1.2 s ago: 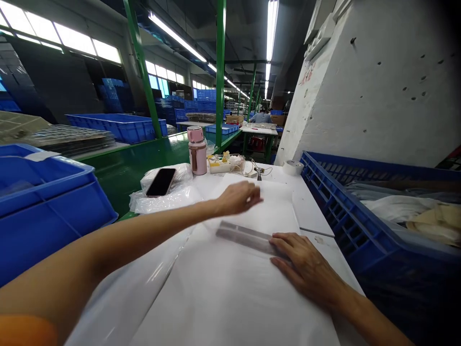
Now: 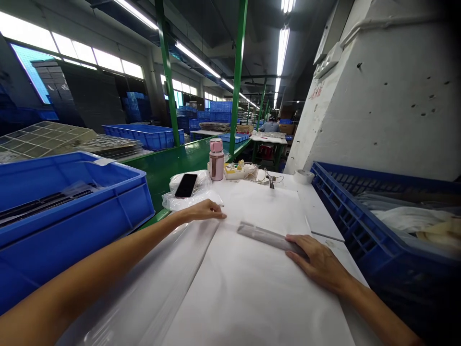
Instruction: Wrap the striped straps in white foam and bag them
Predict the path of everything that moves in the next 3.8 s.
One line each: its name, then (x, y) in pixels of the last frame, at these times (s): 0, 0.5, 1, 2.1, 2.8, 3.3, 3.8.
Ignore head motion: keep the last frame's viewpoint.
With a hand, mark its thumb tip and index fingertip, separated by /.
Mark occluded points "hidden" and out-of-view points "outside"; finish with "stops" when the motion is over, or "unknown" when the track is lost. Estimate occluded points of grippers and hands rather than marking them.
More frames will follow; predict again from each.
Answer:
dark striped strap: (270, 237) (270, 238) (269, 239) (279, 293) (279, 311) (275, 308) (285, 314)
white foam sheet: (256, 284) (259, 288) (260, 292) (266, 318) (270, 320) (269, 317) (278, 316)
left hand: (228, 213)/(219, 217) (265, 238)/(258, 229) (264, 247)/(257, 228) (210, 259)/(213, 260) (244, 282)/(246, 277) (253, 310)/(257, 282) (253, 296)/(259, 281)
right hand: (291, 251)/(286, 239) (292, 251)/(285, 240) (291, 249)/(285, 241) (315, 299)/(304, 305) (323, 308)/(323, 326) (322, 330)/(308, 307) (320, 331)/(305, 296)

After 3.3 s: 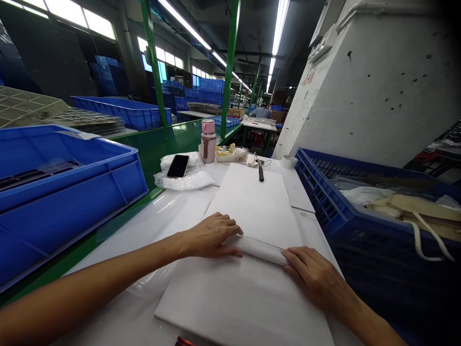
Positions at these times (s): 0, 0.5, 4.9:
left hand: (242, 256)/(245, 239) (242, 248)/(247, 238) (134, 229)/(121, 234)

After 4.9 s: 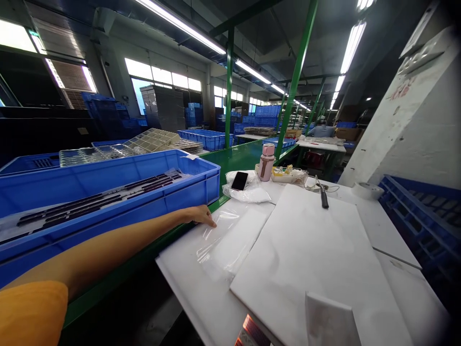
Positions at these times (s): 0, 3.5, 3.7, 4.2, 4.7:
clear plastic bag: (218, 237) outside outside outside outside
dark striped strap: (254, 334) (254, 334) (254, 334) (254, 334) (351, 284)
left hand: (217, 220)/(210, 221) (314, 334)/(325, 343) (304, 319)/(310, 330) (298, 307)/(305, 319) (293, 300)/(302, 307)

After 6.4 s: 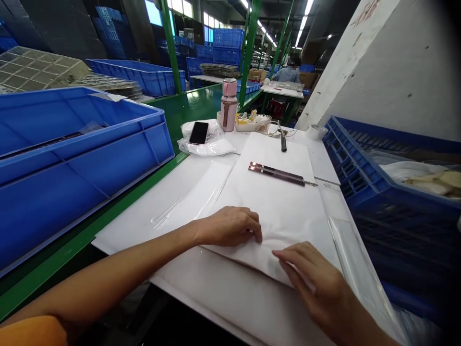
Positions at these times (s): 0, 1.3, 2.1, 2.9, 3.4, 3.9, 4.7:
dark striped strap: (277, 174) (277, 174) (277, 174) (277, 174) (276, 180) (274, 185) (275, 187)
white foam sheet: (272, 204) (269, 204) (277, 216) (298, 252) (278, 187) (263, 202) (267, 210)
left hand: (251, 235)/(260, 244) (248, 231)/(259, 238) (224, 214)/(234, 207) (206, 224)/(213, 225) (263, 136)/(257, 138) (256, 144)/(252, 144) (258, 186)/(262, 174)
right hand: (287, 267)/(273, 259) (258, 252)/(247, 253) (354, 269)/(348, 259) unknown

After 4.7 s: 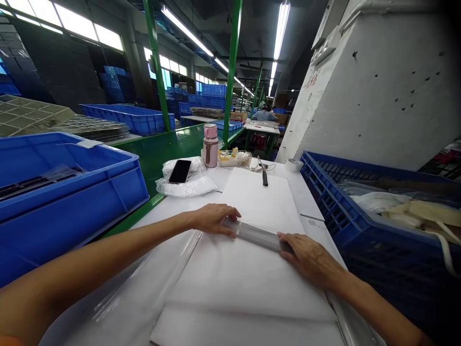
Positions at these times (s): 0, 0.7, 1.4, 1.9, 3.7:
dark striped strap: (256, 235) (263, 223) (262, 246) hidden hidden
white foam sheet: (249, 269) (252, 265) (254, 273) (258, 267) (256, 231)
left hand: (236, 238)/(241, 220) (239, 216)/(242, 204) (229, 227)/(227, 228) (238, 246)/(240, 234) (250, 222)/(251, 213)
right hand: (284, 251)/(279, 239) (285, 234)/(280, 224) unknown

